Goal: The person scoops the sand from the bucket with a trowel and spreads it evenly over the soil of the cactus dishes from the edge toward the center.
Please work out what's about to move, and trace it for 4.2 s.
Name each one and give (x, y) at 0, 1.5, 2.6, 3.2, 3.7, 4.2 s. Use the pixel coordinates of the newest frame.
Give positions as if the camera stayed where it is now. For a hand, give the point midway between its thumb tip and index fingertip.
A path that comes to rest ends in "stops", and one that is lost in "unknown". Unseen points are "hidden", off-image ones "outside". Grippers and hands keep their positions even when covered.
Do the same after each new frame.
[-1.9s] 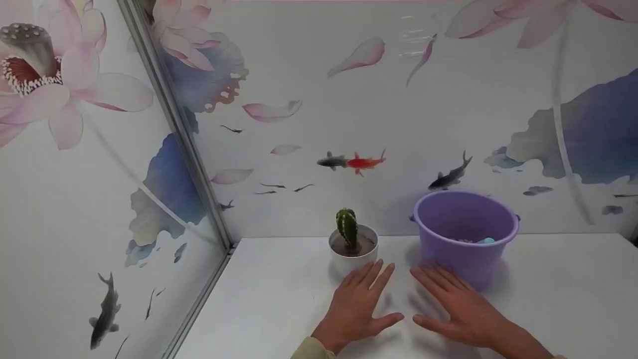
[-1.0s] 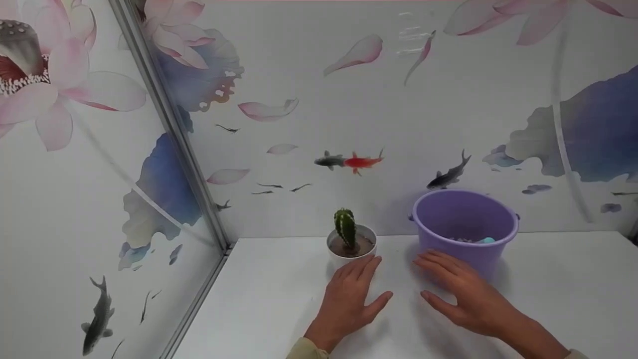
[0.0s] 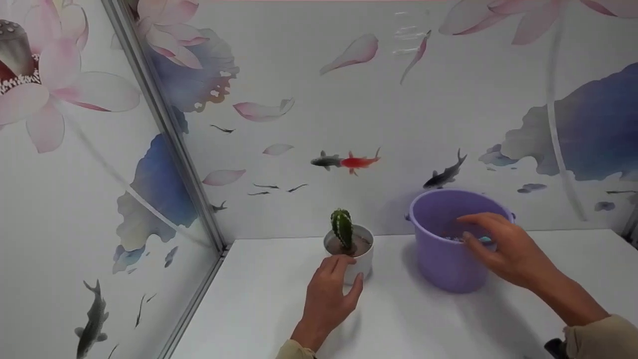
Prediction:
small light blue trowel: (483, 239) hidden (459, 236) stops
left hand: (363, 268) (433, 256) (443, 244) stops
right hand: (463, 231) (468, 240) (480, 233) stops

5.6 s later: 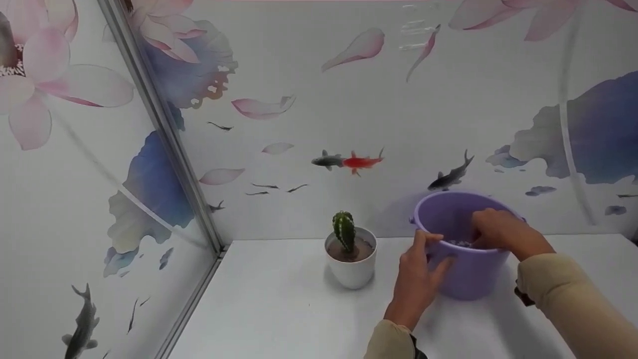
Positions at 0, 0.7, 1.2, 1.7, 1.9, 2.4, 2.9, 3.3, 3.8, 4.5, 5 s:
small light blue trowel: hidden (460, 242) (458, 238) (461, 237) (462, 237) (467, 229) (468, 228) (468, 228) (469, 226) (469, 226) (464, 224)
left hand: (449, 248) (449, 247) (449, 246) (449, 247) (449, 247) (448, 247) (447, 247) (443, 250) (435, 245) (405, 267) (375, 266)
right hand: (476, 247) (469, 246) (471, 240) (477, 239) (479, 237) (485, 233) (487, 232) (487, 232) (488, 231) (489, 230) (482, 228)

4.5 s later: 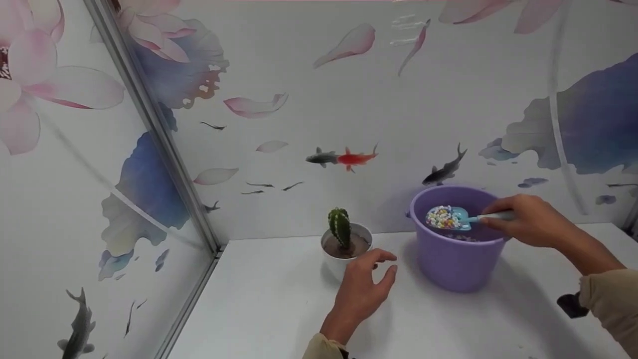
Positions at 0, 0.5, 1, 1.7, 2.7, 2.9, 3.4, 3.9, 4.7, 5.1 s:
small light blue trowel: (464, 219) (458, 218) (451, 217) (421, 221) (400, 222) (397, 222) (394, 223) (392, 221) stops
left hand: (401, 262) (371, 261) (351, 256) (336, 251) (342, 254) stops
right hand: (483, 222) (476, 221) (469, 220) (439, 225) (418, 225) (415, 224) (411, 223) (408, 222) stops

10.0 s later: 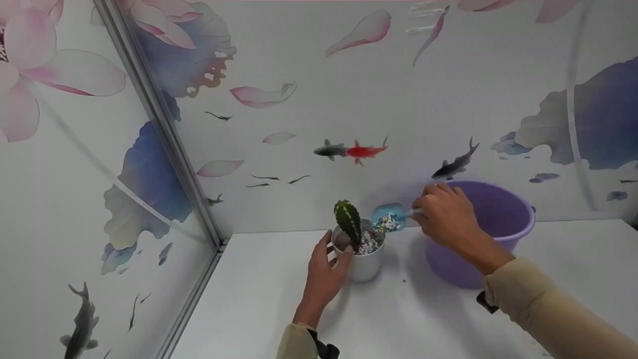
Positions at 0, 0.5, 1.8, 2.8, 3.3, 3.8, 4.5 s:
small light blue trowel: (399, 216) (400, 216) (399, 215) (397, 214) (396, 213) (391, 210) (387, 210)
right hand: (417, 215) (418, 214) (418, 214) (417, 213) (414, 212) (410, 208) (406, 208)

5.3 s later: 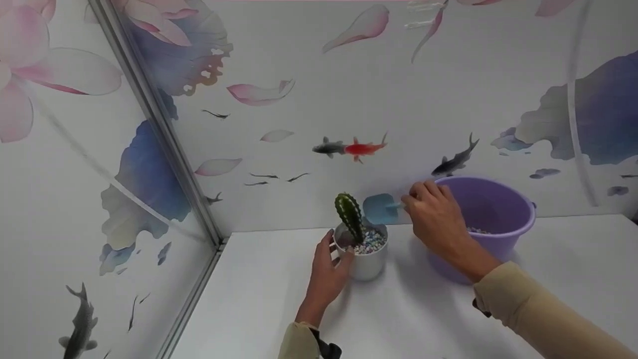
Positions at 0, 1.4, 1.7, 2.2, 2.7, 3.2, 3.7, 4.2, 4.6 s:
small light blue trowel: (389, 207) (462, 194) (469, 201) (477, 213) (480, 222) (479, 228) (480, 228) (479, 228) (473, 229)
left hand: (345, 239) (362, 228) (383, 238) (417, 246) (442, 238) (452, 230) stops
right hand: (408, 205) (491, 196) (495, 200) (497, 207) (494, 216) (496, 225) (496, 224) (493, 225) (489, 228)

